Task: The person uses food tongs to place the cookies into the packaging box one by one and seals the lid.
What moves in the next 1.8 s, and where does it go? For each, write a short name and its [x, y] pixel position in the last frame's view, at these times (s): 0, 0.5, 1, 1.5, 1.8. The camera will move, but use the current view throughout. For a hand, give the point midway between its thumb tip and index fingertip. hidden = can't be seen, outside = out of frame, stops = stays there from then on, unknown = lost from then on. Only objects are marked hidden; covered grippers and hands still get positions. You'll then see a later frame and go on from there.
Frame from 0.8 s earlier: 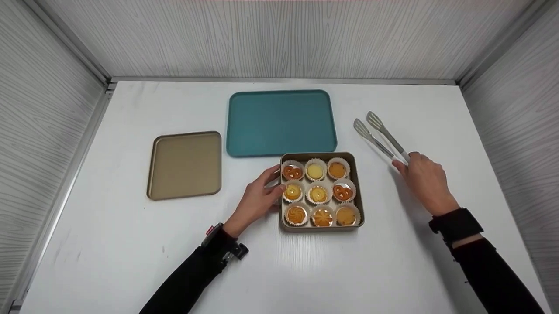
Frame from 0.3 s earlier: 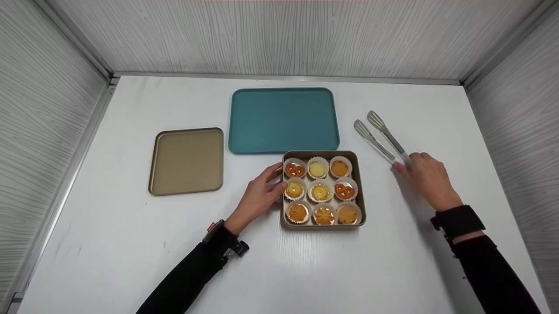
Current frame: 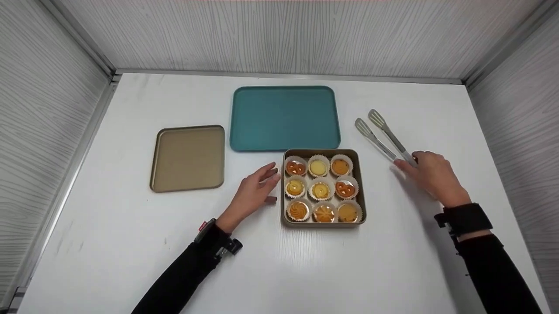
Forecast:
square gold tin lid: [188, 158] [188, 158] [190, 158] [180, 146] [164, 124]
left hand: [273, 165] [196, 146] [141, 150] [139, 149] [135, 133]
right hand: [400, 163] [410, 145] [402, 145] [398, 146] [385, 144]

